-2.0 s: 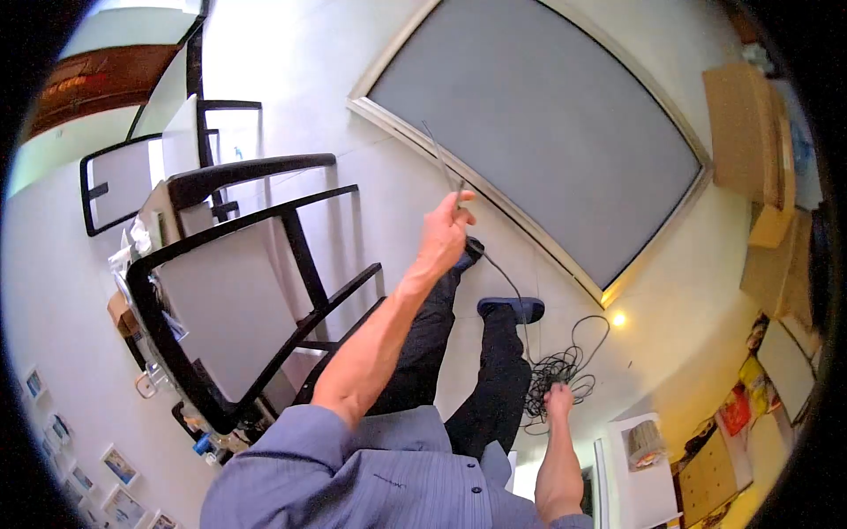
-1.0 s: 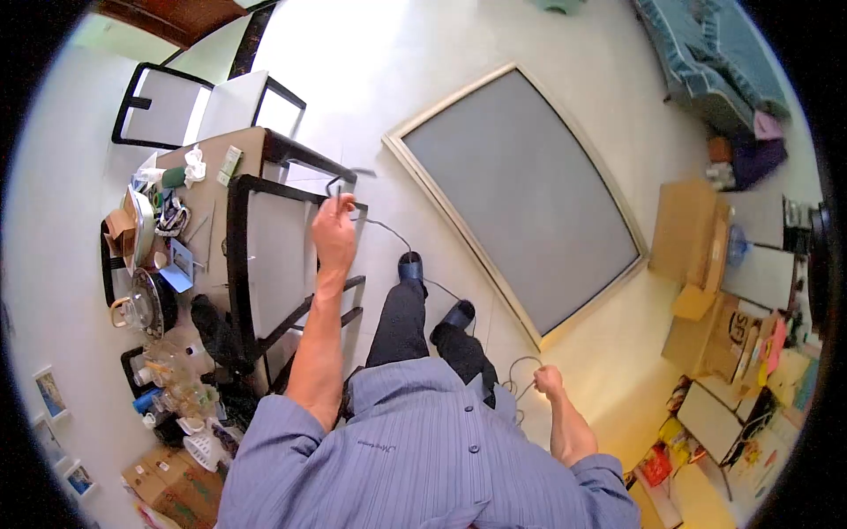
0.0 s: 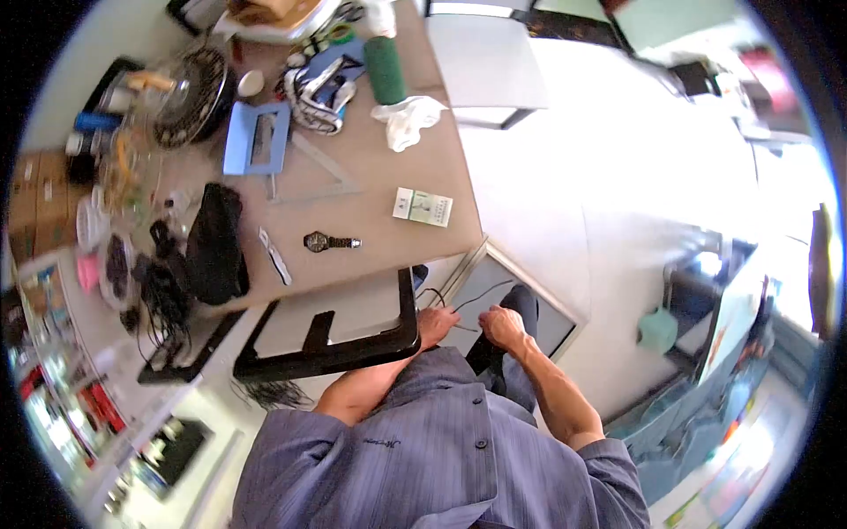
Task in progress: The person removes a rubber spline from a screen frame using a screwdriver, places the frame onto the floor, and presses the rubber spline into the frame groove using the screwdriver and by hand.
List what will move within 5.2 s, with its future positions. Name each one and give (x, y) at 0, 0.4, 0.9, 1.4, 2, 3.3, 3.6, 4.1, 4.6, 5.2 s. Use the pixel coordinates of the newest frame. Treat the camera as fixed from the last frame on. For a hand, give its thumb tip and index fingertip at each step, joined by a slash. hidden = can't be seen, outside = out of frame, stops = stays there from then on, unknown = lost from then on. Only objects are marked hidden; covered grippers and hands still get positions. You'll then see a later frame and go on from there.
black-handled screwdriver: (480, 307) (496, 276) (531, 262) (582, 279) (522, 223) (518, 225) (515, 227) (511, 231) (498, 249) (485, 252)
long black rubber spline: (466, 302) (464, 256) (510, 256) (554, 274) (517, 186) (513, 215) (510, 219) (505, 222) (496, 222) (488, 233)
left hand: (451, 319)/(452, 317) (494, 273)/(487, 276) (538, 249)/(534, 248) (581, 265)/(583, 257) (520, 218)/(517, 214) (508, 222)/(509, 217) (505, 223)/(508, 219) (500, 232)/(500, 229) (489, 248)/(490, 246) (482, 244)/(488, 246)
right hand: (488, 326)/(486, 318) (557, 250)/(552, 245) (628, 221)/(625, 219) (578, 256)/(568, 270) (511, 161)/(504, 164) (509, 213)/(503, 214) (502, 226)/(502, 228) (493, 231)/(493, 231) stops

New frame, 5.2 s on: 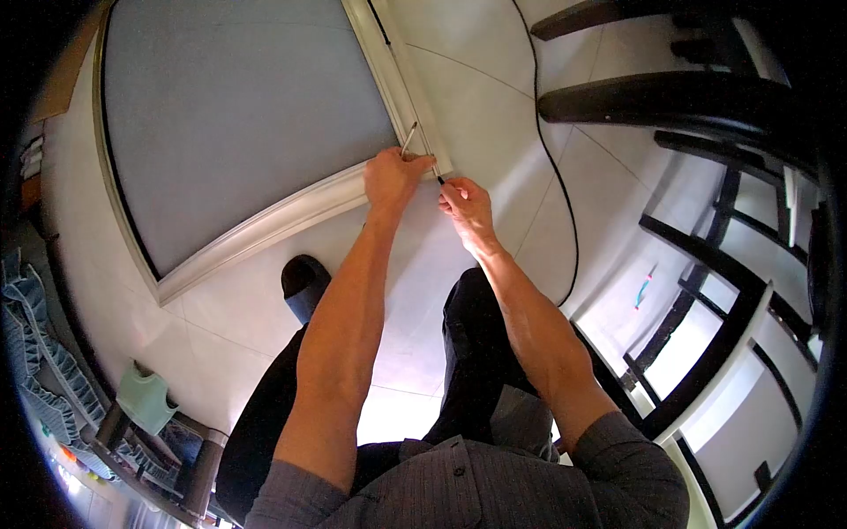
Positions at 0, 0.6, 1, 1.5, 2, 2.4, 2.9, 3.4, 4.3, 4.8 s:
black-handled screwdriver: (402, 153) (400, 153) (400, 152) (401, 153) (401, 153) (400, 153) (398, 155) (398, 155) (394, 156) (399, 186)
long black rubber spline: (443, 186) (442, 184) (442, 183) (440, 180) (441, 181) (441, 181) (437, 170) (438, 173) (435, 168) (442, 184)
left hand: (430, 158)/(409, 169) (430, 158)/(409, 171) (428, 159)/(409, 171) (430, 157)/(410, 171) (429, 158)/(409, 171) (426, 151)/(412, 174) (417, 143)/(412, 176) (416, 145)/(409, 176) (413, 152)/(408, 176) (420, 150)/(419, 168)
right hand: (443, 185)/(440, 188) (442, 181)/(438, 186) (443, 181)/(439, 185) (442, 179)/(437, 184) (445, 186)/(441, 194) (444, 190)/(440, 197) (440, 181)/(438, 187) (444, 189)/(453, 186) (426, 120)/(439, 121) (449, 202)/(456, 196)

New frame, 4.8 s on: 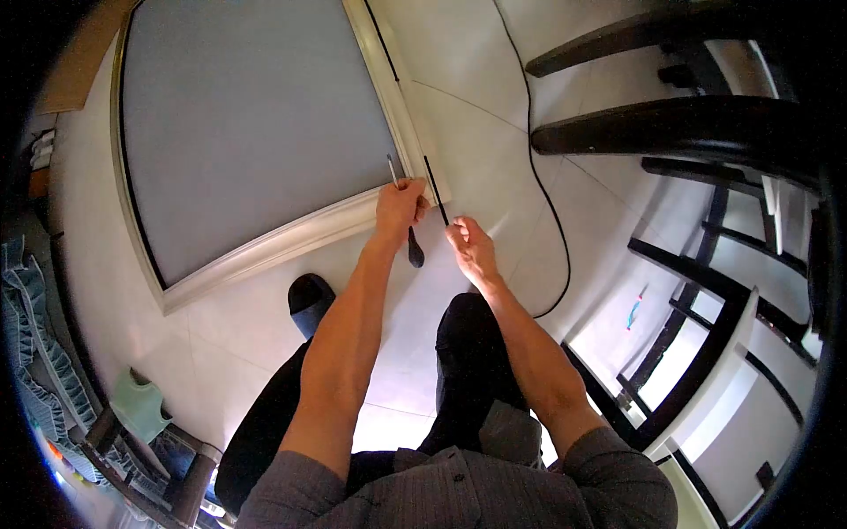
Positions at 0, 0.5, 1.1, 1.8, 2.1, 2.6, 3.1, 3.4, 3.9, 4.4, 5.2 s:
right hand: (449, 228)/(455, 222) (442, 211)/(438, 218) stops

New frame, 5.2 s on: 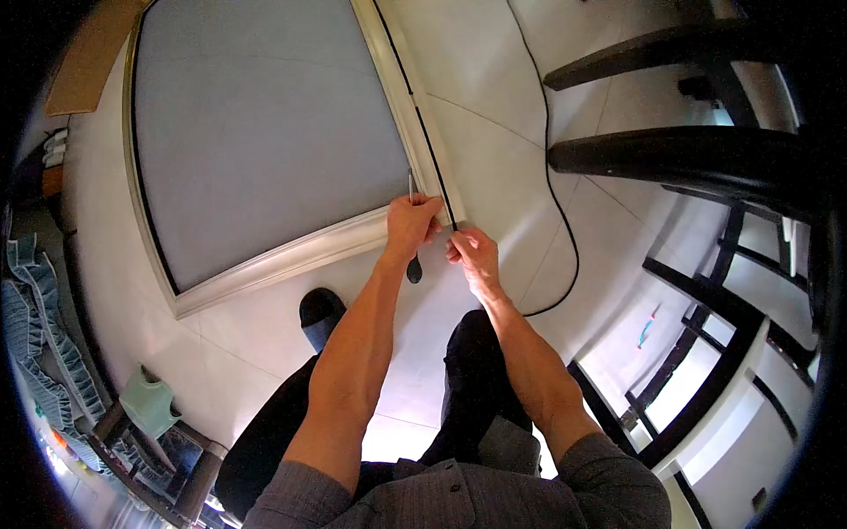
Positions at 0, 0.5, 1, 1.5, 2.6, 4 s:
right hand: (454, 232)/(452, 238) (450, 227)/(448, 232) (455, 229)/(451, 232) (456, 229)/(452, 233) (455, 227)/(451, 230) (446, 175)/(455, 170)

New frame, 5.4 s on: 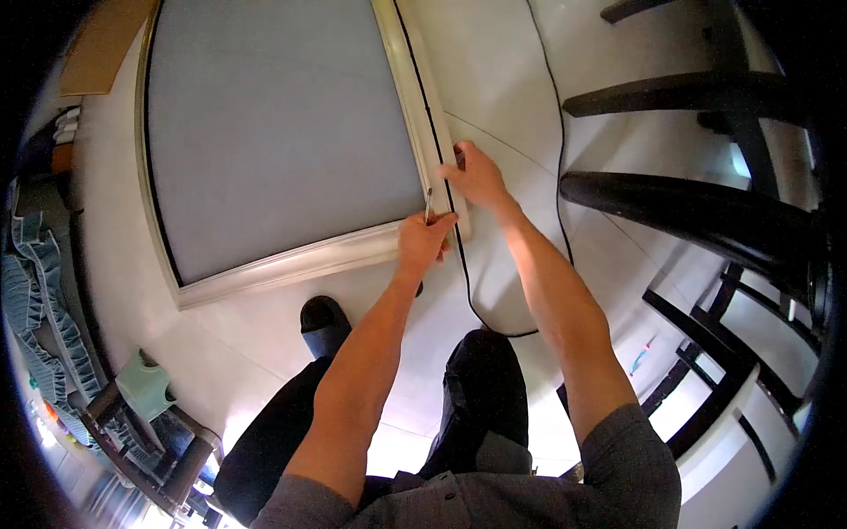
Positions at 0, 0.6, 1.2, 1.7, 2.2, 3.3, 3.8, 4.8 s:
black-handled screwdriver: (425, 238) (425, 240) (424, 239) (425, 240) (427, 243) (499, 492) (446, 477) hidden
long black rubber spline: (458, 234) (460, 243) (460, 244) (459, 241) (463, 249) outside stops
left hand: (454, 215)/(445, 235) (457, 221)/(445, 237) (457, 223)/(442, 235) (459, 227)/(445, 236) (459, 224)/(446, 237) outside outside unknown
right hand: (439, 168)/(460, 155) (466, 245)/(466, 243) (459, 249)/(455, 254) (460, 248)/(455, 255) (463, 268)/(474, 256) (489, 504)/(493, 484) (412, 480)/(408, 464) unknown

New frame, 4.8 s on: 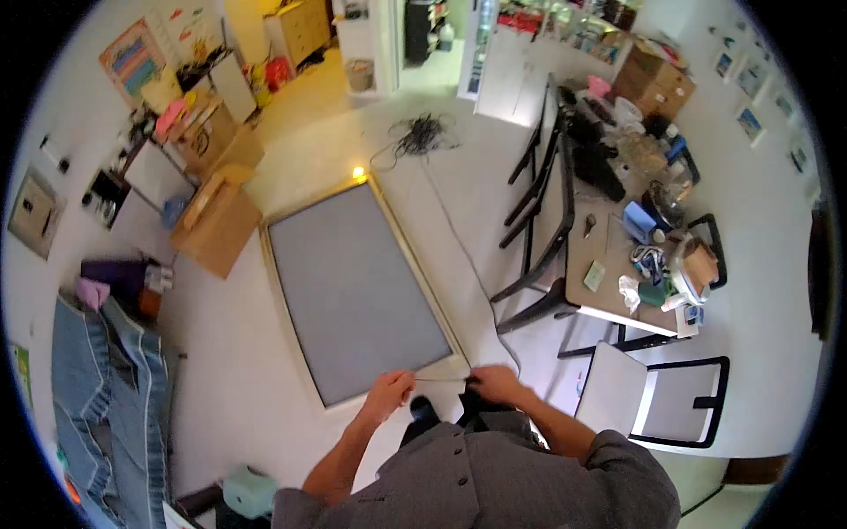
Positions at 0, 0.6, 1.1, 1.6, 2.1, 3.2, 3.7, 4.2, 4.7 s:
black-handled screwdriver: (453, 380) (397, 241) (452, 113) (449, 88) (502, 51) (557, 93) (512, 54) (451, 50) (424, 76)
left hand: (412, 376)/(411, 390) (337, 218)/(343, 226) (453, 114)/(449, 118) (457, 80)/(458, 84) (451, 64)/(452, 65) (492, 58)/(492, 58) (495, 54)/(494, 57) (452, 47)/(452, 51) (437, 81)/(435, 83)
right hand: (473, 386)/(476, 379) (412, 250)/(411, 252) (457, 117)/(455, 124) (449, 93)/(449, 97) (501, 52)/(503, 57) (560, 94)/(562, 96) (513, 55)/(514, 57) (452, 51)/(453, 55) (432, 74)/(435, 77)

